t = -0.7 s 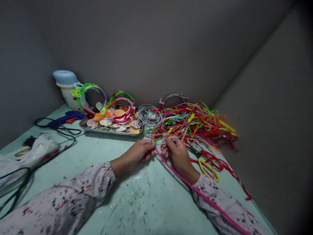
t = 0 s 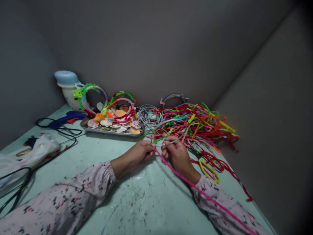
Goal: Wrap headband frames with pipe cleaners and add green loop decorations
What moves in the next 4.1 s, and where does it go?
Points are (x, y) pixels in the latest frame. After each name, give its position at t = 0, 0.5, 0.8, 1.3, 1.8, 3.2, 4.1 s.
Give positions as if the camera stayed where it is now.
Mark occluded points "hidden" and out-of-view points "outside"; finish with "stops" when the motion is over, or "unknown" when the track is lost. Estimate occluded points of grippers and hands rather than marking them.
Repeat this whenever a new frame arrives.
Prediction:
pink pipe cleaner: (198, 189) (208, 187) (207, 187) (210, 189) (205, 186) (204, 138) (206, 140)
silver metal headband frame: (174, 121) (175, 123) (176, 125) (178, 133) (178, 128) (179, 132) (179, 133)

